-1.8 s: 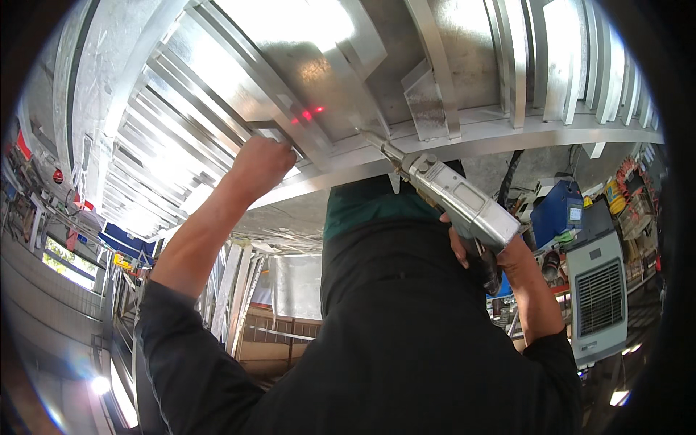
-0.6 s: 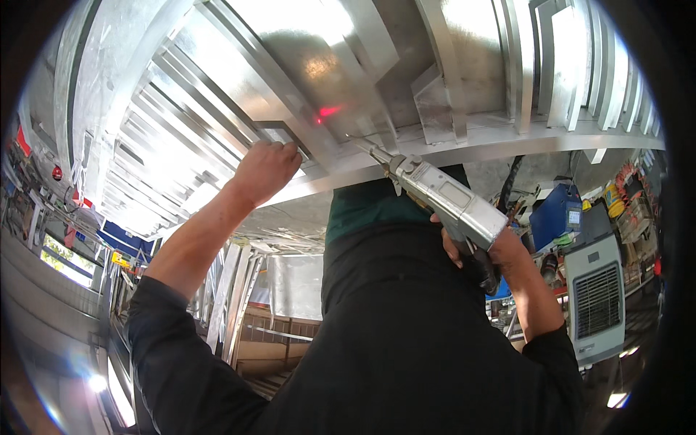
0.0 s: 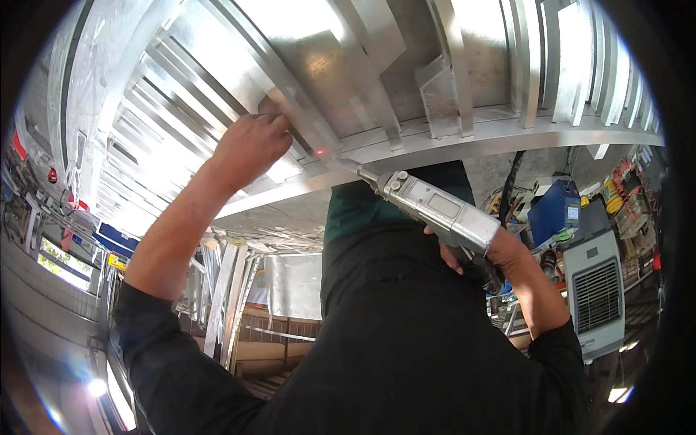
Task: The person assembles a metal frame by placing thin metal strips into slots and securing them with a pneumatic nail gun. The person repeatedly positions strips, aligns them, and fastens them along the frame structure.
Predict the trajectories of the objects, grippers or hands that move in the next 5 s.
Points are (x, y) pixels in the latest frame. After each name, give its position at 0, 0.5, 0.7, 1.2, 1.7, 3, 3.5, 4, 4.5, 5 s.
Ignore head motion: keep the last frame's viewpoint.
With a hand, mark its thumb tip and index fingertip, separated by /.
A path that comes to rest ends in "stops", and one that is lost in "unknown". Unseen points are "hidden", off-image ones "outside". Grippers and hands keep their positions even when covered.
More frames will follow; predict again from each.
silver handheld welding gun: (437, 211) (384, 219) (365, 225) (351, 217) (349, 212) (340, 217) (429, 244) (475, 191) (483, 175) (476, 160)
left hand: (273, 146)/(277, 142) (278, 142)/(276, 142) (280, 133)/(276, 134) (280, 133)/(277, 131) (277, 133)/(276, 131) (293, 144)/(294, 149) (232, 112)/(233, 99) (278, 214)/(272, 210) (321, 173)/(264, 179) (314, 174)/(267, 175)
right hand: (457, 234)/(427, 228) (402, 248)/(378, 237) (376, 250)/(356, 237) (371, 238)/(345, 232) (373, 237)/(342, 228) (361, 245)/(346, 240) (436, 292)/(407, 243) (512, 233)/(454, 224) (521, 203)/(468, 208) (528, 196)/(458, 197)

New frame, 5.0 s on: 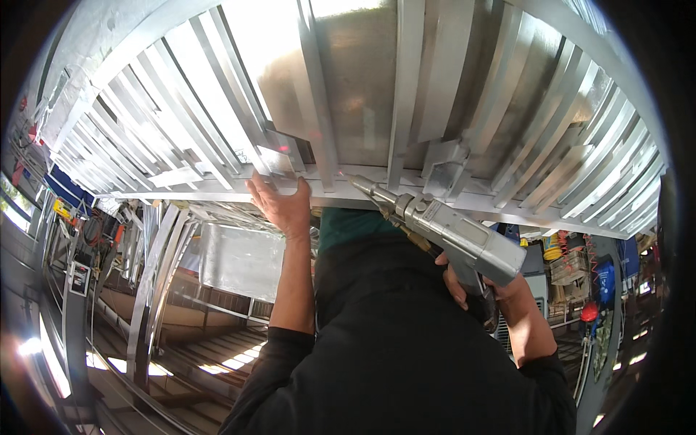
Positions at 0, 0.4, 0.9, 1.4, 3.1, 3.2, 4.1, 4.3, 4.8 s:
silver handheld welding gun: (461, 237) (458, 221) (372, 190) (352, 191) (409, 210) (410, 211) (399, 202) (399, 202) (364, 192)
left hand: (298, 178)/(254, 169) (293, 190)/(241, 186) (195, 192)/(207, 175) (196, 191)/(209, 175) (312, 183)/(261, 166) (313, 185)/(261, 167) (306, 187)/(248, 174) (307, 184)/(251, 168) (194, 196)/(206, 185)
right hand: (489, 277)/(438, 256) (484, 258)/(436, 242) (402, 211)/(380, 223) (375, 201)/(367, 222) (446, 243)/(415, 238) (445, 243)/(414, 237) (433, 229)/(409, 238) (432, 227)/(409, 239) (392, 205)/(382, 226)

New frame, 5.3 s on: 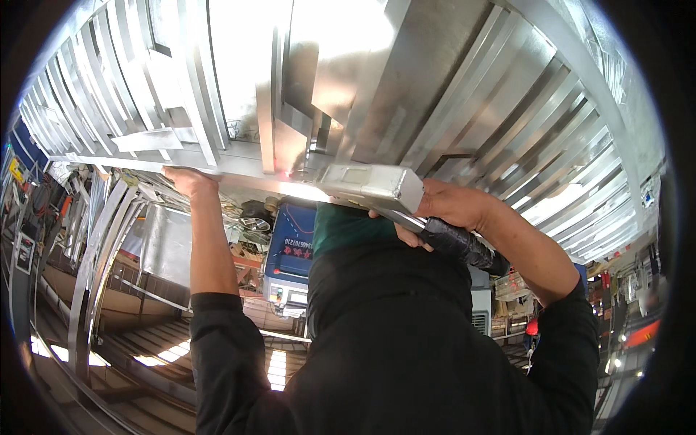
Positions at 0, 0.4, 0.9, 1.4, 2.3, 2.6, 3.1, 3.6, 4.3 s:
silver handheld welding gun: (372, 187) (338, 190) (326, 207) (325, 231) (319, 285) (306, 270) (319, 283) (304, 282) (276, 282)
left hand: (162, 165)/(177, 158) (161, 164)/(178, 154) (163, 163)/(180, 157) (163, 167)/(180, 162) (164, 163)/(188, 158) (165, 161)/(190, 153) (171, 150)/(189, 146) (188, 127)/(203, 126) (183, 404)/(195, 416)
right hand: (402, 203)/(379, 218) (403, 206)/(382, 222) (395, 210)/(381, 225) (391, 222)/(396, 238) (415, 231)/(393, 239) (410, 232)/(380, 227) (419, 255)/(385, 229) (364, 272)/(358, 227) (304, 245)/(309, 233)

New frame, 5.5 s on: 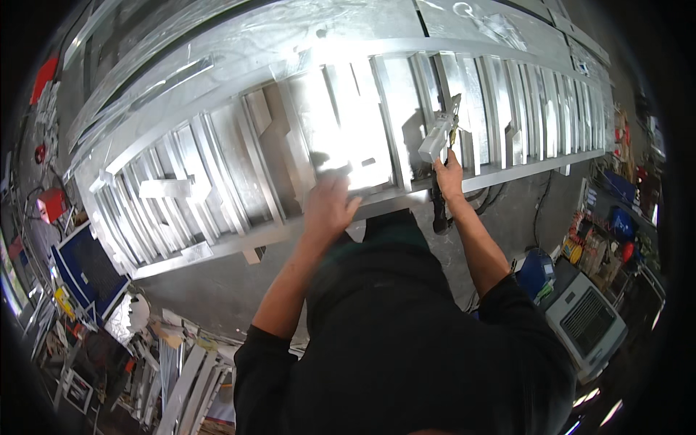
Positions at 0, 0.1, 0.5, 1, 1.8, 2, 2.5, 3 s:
small metal piece: hidden hidden hidden hidden (401, 211) (371, 166) (372, 143) hidden
left hand: (356, 199)/(348, 179) (345, 203)/(339, 180) (334, 199)/(335, 188) (302, 81)/(290, 55) (303, 107)/(313, 84) (342, 156)/(355, 150) (367, 129)/(372, 131) (378, 104)/(368, 105)
right hand: (433, 155)/(440, 147) (434, 158)/(444, 147) (435, 166)/(446, 154) (441, 207)/(453, 199) (394, 227)/(402, 214) (371, 181)/(373, 169) (379, 128)/(379, 125) (408, 235)/(408, 228)

